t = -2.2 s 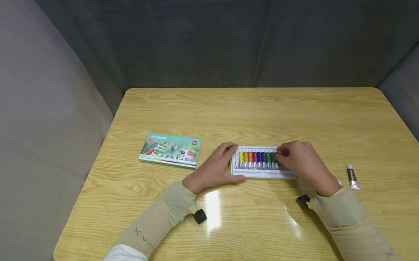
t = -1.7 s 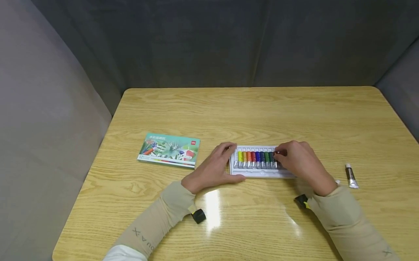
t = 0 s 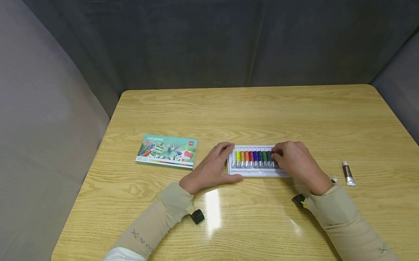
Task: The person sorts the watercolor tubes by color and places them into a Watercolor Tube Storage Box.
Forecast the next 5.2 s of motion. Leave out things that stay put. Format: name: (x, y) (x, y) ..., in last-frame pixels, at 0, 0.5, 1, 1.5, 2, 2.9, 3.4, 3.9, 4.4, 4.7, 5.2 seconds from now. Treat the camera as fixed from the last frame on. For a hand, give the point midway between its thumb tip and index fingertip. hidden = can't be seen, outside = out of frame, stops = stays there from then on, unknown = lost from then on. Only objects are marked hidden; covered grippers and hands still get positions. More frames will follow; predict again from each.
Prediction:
dark brown paint tube: (348, 173) (348, 173) (348, 173) (348, 173) (348, 173) (348, 173) (341, 165) (336, 157) (314, 149) (306, 148) (291, 151)
right hand: (275, 153) (276, 153) (276, 153) (278, 152) (300, 150) unknown

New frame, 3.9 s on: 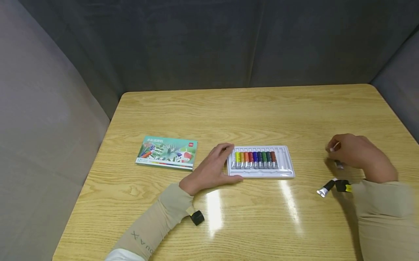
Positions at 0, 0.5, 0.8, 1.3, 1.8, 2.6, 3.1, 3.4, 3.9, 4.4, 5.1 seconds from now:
dark brown paint tube: (336, 157) (314, 150) (305, 149) (290, 152) (280, 153) (279, 158) stops
right hand: (333, 152) (312, 143) (303, 142) (289, 145) (280, 146) (278, 152) (279, 153) (279, 154) (280, 154) (289, 153) (317, 167)

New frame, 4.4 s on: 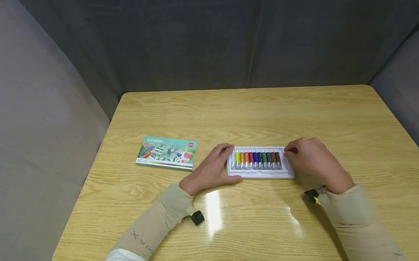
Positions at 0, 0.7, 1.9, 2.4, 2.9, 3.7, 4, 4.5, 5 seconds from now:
black paint tube: (326, 188) (326, 188) (322, 179) (314, 175) (314, 173) (313, 174) (310, 172) (304, 163) (287, 156)
right hand: (288, 153) (316, 167) (322, 173) (314, 167) (313, 165) (310, 166) (305, 164) (300, 156) (285, 149)

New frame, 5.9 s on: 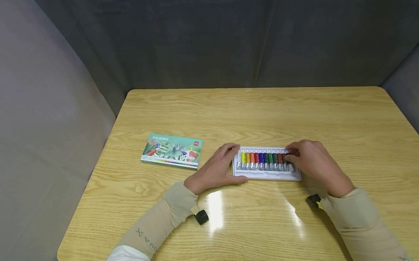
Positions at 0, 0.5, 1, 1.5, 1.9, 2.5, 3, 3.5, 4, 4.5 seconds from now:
right hand: (289, 153) (290, 154) (293, 158) (290, 155) (289, 155) (288, 155) (290, 149) (281, 158) (277, 162) unknown

